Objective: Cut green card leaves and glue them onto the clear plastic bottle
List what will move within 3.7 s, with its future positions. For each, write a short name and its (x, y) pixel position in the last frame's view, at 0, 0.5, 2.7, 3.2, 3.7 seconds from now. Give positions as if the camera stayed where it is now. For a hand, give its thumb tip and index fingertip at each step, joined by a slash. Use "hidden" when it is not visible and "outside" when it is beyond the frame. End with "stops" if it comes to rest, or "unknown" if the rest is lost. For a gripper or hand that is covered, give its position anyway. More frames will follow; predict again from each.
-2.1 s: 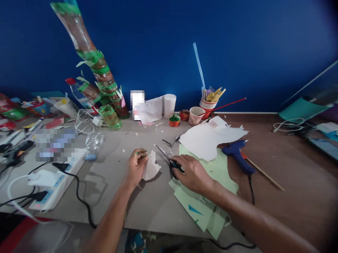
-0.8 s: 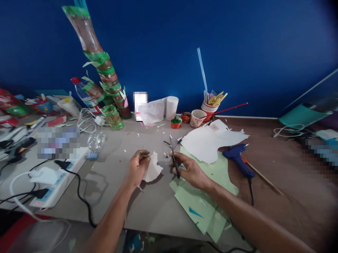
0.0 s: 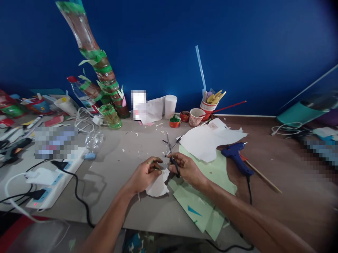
black-handled scissors: (172, 155) (169, 160) (168, 168) (167, 167) (166, 164)
palm-sized white paper scrap: (158, 185) (158, 185) hidden (148, 159) (148, 159)
right hand: (167, 169)/(167, 157) (166, 174)/(165, 161) (167, 175)/(164, 168) stops

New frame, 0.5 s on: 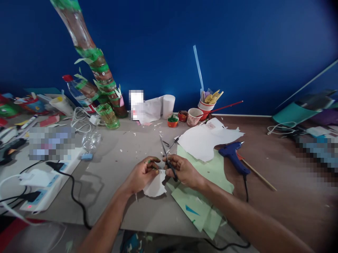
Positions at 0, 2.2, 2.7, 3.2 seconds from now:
black-handled scissors: (167, 160) (165, 168) (165, 167) (164, 164)
palm-sized white paper scrap: (156, 185) hidden (146, 159) (146, 159)

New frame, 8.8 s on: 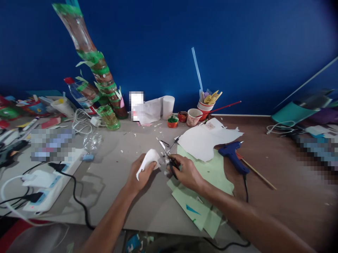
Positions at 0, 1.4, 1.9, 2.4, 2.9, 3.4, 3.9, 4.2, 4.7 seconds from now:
black-handled scissors: (169, 157) (162, 168) (161, 170) (161, 172) (162, 172) (165, 164) (162, 168) (162, 168) (163, 165)
small white paper cutout: hidden (152, 161) (152, 162) (153, 163) (154, 164) (145, 154) (150, 159) (153, 161) (156, 164)
right hand: (171, 166)/(167, 159) (171, 175)/(164, 166) (170, 179)/(164, 168) (171, 180)/(164, 170) (171, 179)/(165, 170) (171, 173)/(165, 164) (168, 177)/(162, 167) stops

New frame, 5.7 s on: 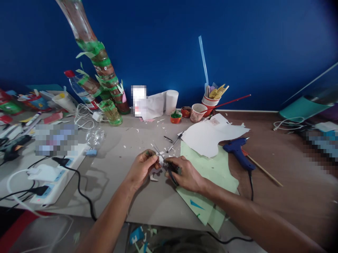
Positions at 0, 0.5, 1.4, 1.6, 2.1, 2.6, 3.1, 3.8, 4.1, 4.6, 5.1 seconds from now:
black-handled scissors: (166, 163) (166, 164) (165, 165) (165, 165) (164, 167) (165, 165) (165, 165) (169, 158) (169, 159) (171, 159) (172, 153)
left hand: (158, 156)/(156, 160) (158, 157)/(156, 160) (154, 154)/(154, 159) (154, 153)/(153, 159) (154, 151)/(153, 158) (157, 154)/(155, 158) (157, 154)/(156, 159) (154, 152)/(151, 154) (155, 154)/(152, 153) (156, 155)/(150, 149) (164, 167)/(165, 154)
right hand: (168, 173)/(164, 165) (167, 172)/(163, 166) (167, 175)/(162, 167) (167, 175)/(161, 168) (166, 176)/(161, 170) (166, 175)/(161, 168) (166, 175)/(161, 169) (168, 169)/(166, 164) (169, 169)/(166, 165) (171, 169)/(167, 159) (172, 164)/(170, 152)

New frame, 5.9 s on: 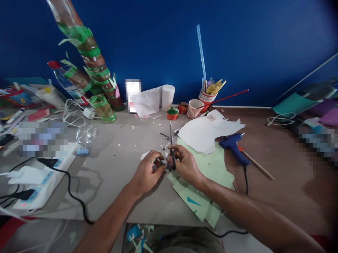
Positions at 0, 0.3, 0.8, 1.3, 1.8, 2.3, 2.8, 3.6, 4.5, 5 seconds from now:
black-handled scissors: (172, 148) (171, 148) (168, 157) (161, 164) stops
small white paper cutout: (164, 162) (164, 162) (153, 154) (153, 155) (155, 155) stops
left hand: (163, 166)/(164, 161) (162, 165)/(164, 162) (153, 156)/(153, 155) (149, 154)/(150, 154) (151, 155)/(152, 155) (152, 155)/(153, 155) (152, 154)/(153, 156) (151, 155)/(153, 155) (155, 155)/(153, 152) (156, 156)/(154, 153)
right hand: (168, 158)/(168, 149) (168, 158)/(168, 149) (167, 167)/(165, 158) (165, 175)/(160, 165) stops

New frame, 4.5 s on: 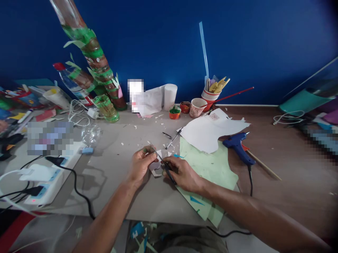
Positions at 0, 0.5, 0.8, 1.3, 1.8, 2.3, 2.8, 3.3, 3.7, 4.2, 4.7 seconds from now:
black-handled scissors: (163, 162) (163, 162) (163, 163) (163, 162) (164, 162) (170, 153) (171, 148) (181, 138) (180, 138) (175, 147) (174, 148)
small white paper cutout: (158, 155) (159, 155) (158, 154) (157, 155) (156, 155) (154, 154) (151, 152) (152, 152) hidden hidden hidden
left hand: (157, 154)/(155, 151) (158, 155)/(157, 152) (157, 155)/(157, 152) (159, 157)/(158, 152) (159, 157)/(158, 153) (156, 154)/(154, 152) (151, 150)/(147, 149) (151, 148)/(147, 148) (148, 147)/(144, 147) (154, 147)/(150, 148) (157, 150)/(154, 152)
right hand: (166, 172)/(162, 166) (167, 173)/(163, 165) (168, 171)/(163, 163) (172, 171)/(164, 162) (174, 171)/(165, 161) (172, 163)/(168, 156) (176, 157)/(172, 151) (181, 145)/(181, 135) (184, 147)/(183, 134) (180, 153)/(179, 144) (178, 155)/(176, 144)

